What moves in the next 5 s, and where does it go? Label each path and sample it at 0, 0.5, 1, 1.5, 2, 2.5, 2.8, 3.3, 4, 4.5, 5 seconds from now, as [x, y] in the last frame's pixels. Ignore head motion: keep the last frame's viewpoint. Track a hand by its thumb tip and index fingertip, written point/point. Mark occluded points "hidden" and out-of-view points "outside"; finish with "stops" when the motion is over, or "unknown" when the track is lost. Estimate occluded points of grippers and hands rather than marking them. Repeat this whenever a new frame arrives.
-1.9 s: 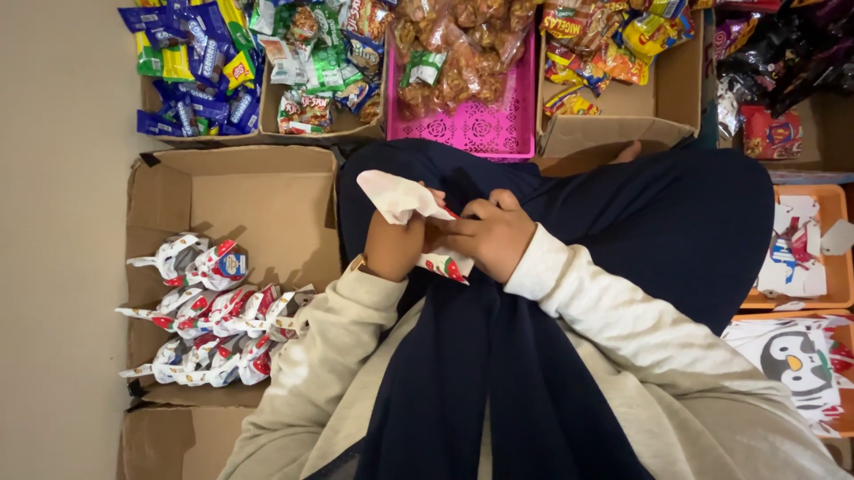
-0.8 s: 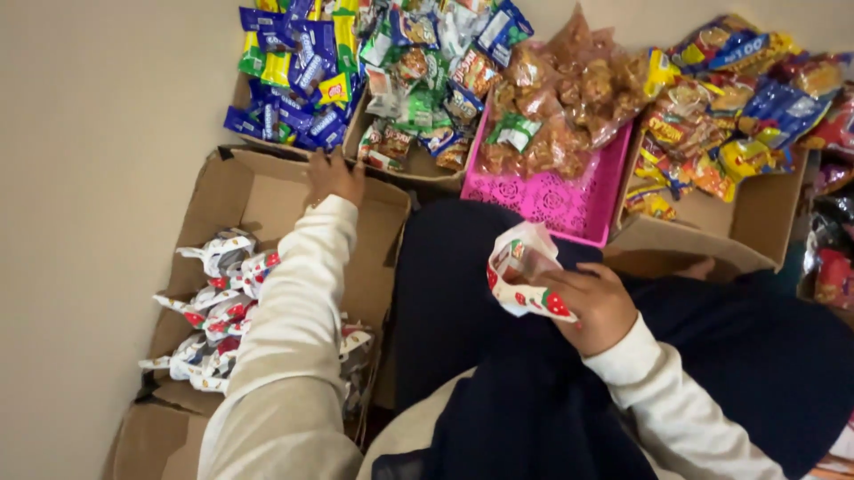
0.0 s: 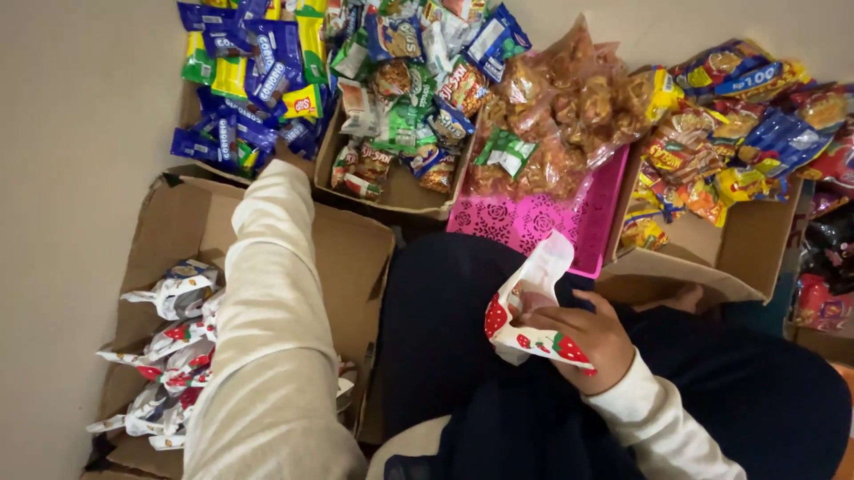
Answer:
white strawberry-print gift bag: [531, 315] [528, 314] [521, 316] [513, 345] [500, 407] [496, 418] [497, 411] [494, 420] [503, 392] [503, 372] [550, 393]
blue snack packet: hidden hidden [294, 149] [363, 227] [500, 445] [478, 408] [489, 393] hidden hidden hidden [553, 383]
left hand: [317, 154]/[304, 150] [310, 147]/[295, 141] [295, 142]/[280, 138] [350, 235]/[329, 215] [474, 427]/[507, 436] [469, 384]/[493, 378] [477, 379]/[497, 378] [455, 418]/[424, 309] [478, 362]/[485, 356] [476, 355]/[484, 335] [560, 431]/[539, 363]
right hand: [538, 350]/[526, 321] [536, 348]/[523, 321] [533, 344]/[521, 326] [538, 376]/[518, 355] [549, 431]/[508, 413] [525, 433]/[501, 436] [508, 440]/[503, 425] [503, 443]/[501, 425] [605, 392]/[572, 340] [521, 390]/[531, 371] [621, 352]/[609, 345]

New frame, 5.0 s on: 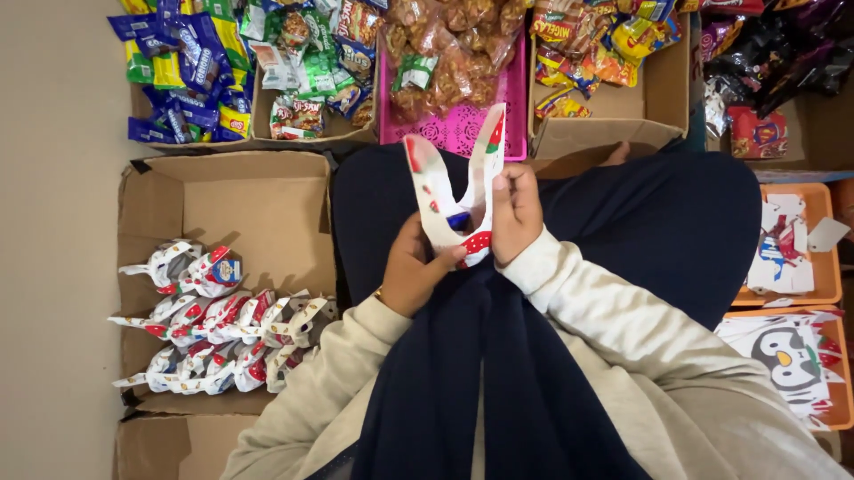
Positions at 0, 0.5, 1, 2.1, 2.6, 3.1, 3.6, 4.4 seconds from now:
white strawberry-print gift bag: [459, 229] [453, 236] [451, 239] [454, 248] [492, 256] [508, 267] [499, 243] [514, 242]
left hand: [471, 255]/[448, 210] [424, 224]/[430, 212] [406, 214]/[419, 189] [401, 204]/[419, 190] [470, 261]/[462, 209] [476, 247]/[501, 248] [466, 218]/[484, 217] [484, 210]/[500, 213]
right hand: [505, 177]/[496, 176] [463, 197]/[460, 191] [479, 189]/[478, 177] [485, 203]/[476, 195] [516, 179]/[514, 174] [637, 161]/[710, 101] [848, 228]/outside [701, 279]/[722, 248]

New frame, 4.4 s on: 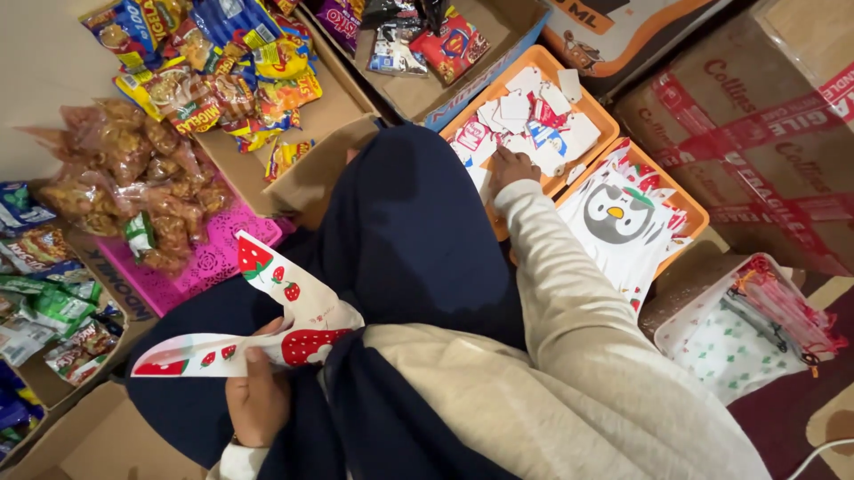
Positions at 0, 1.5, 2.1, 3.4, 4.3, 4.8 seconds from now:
white strawberry-print gift bag: [312, 336] [298, 357] [285, 381] [271, 397] [266, 409] [265, 402]
pink gift tag: hidden [365, 274] [289, 279] [251, 319] [271, 348] [287, 345]
left hand: [254, 348]/[281, 326] [261, 378]/[282, 353] [255, 395]/[278, 367] [264, 395]/[272, 366] [253, 410]/[276, 378] [208, 426]/[249, 378]
right hand: [502, 191]/[495, 155] [341, 243]/[312, 213] [299, 267]/[257, 240] [292, 329]/[252, 318] [276, 362]/[235, 345] [298, 371]/[223, 311]

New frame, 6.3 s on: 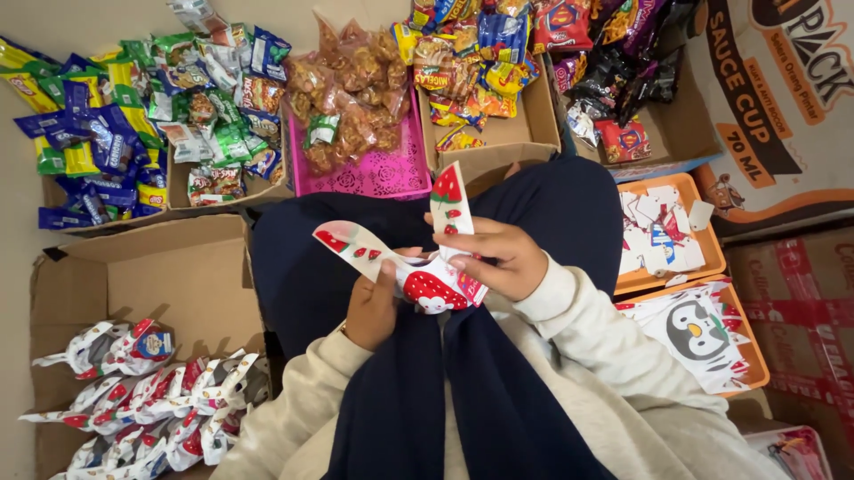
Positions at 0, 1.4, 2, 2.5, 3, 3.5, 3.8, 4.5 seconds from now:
left hand: [383, 263]/[420, 250] [379, 253]/[335, 218] [416, 265]/[419, 254] [427, 287]/[441, 277] [428, 286]/[444, 273] [425, 273]/[437, 265] [414, 267]/[421, 261] [401, 250]/[400, 245]
right hand: [449, 265]/[434, 239] [447, 236]/[442, 203] [448, 234]/[437, 220] [442, 250]/[454, 268] [438, 259]/[435, 236] [454, 235]/[448, 197] [443, 256]/[433, 243] [447, 254]/[432, 260]

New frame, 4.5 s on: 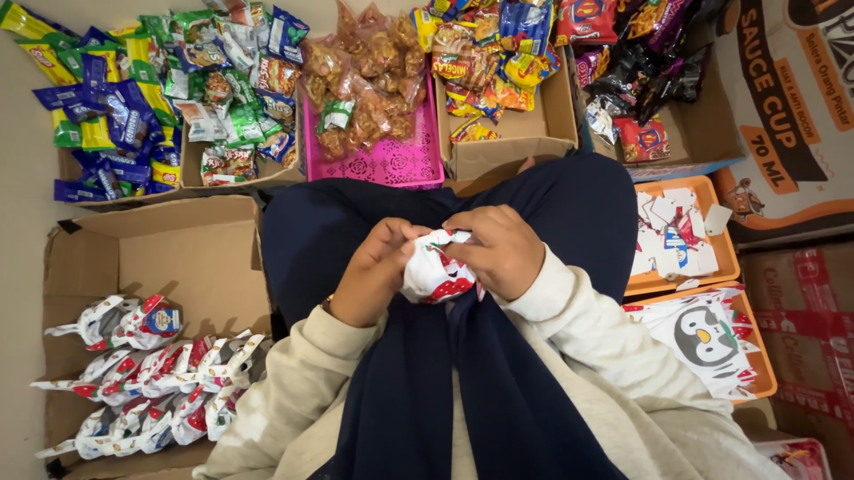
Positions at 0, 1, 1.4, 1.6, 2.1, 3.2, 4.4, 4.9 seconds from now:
white strawberry-print gift bag: [438, 271] [429, 277] [416, 265] [417, 265] [423, 271] [421, 271] [416, 268] [221, 295]
pink gift tag: [479, 289] hidden hidden hidden [458, 290] [441, 254] [425, 270] [231, 299]
left hand: [413, 241]/[412, 236] [413, 250]/[415, 226] [382, 227]/[375, 208] [382, 225]/[370, 209] [436, 297]/[399, 189] [399, 233]/[415, 227] [382, 259]/[391, 239] [199, 303]/[185, 285]
right hand: [460, 247]/[444, 252] [452, 267]/[434, 277] [455, 290]/[433, 298] [460, 283]/[439, 290] [442, 268]/[434, 264] [443, 251]/[439, 226] [476, 287]/[453, 215] [534, 208]/[519, 203]

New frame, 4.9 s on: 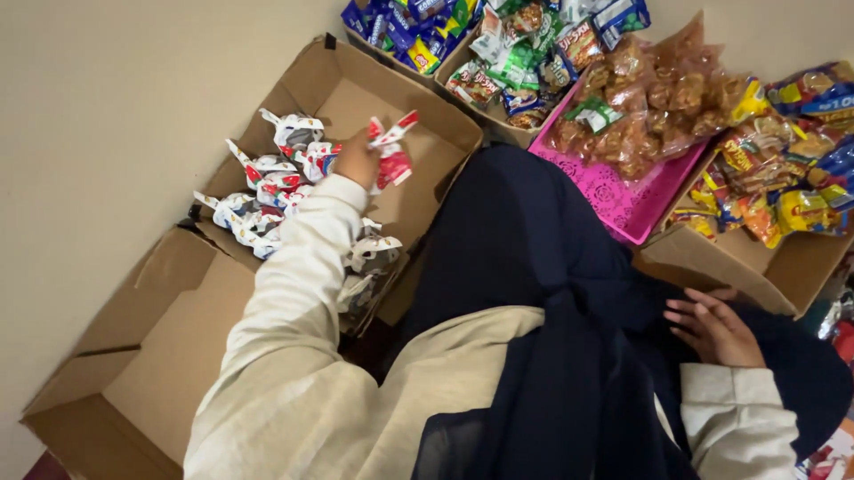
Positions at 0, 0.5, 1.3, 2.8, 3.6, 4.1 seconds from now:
white strawberry-print gift bag: [390, 160] [351, 185] [349, 162] stops
pink gift tag: [395, 169] [360, 189] hidden hidden hidden hidden
white penguin-print gift bag: hidden hidden hidden outside [840, 419] [766, 339]
left hand: [374, 153]/[375, 131] [337, 188]/[339, 167] [332, 136]/[320, 113] [538, 138]/[512, 146] [556, 177]/[547, 173] [705, 315]/[791, 293]
right hand: [703, 309]/[688, 292] [716, 312]/[700, 296] [840, 342]/[834, 319] outside outside [684, 291]/[712, 269]

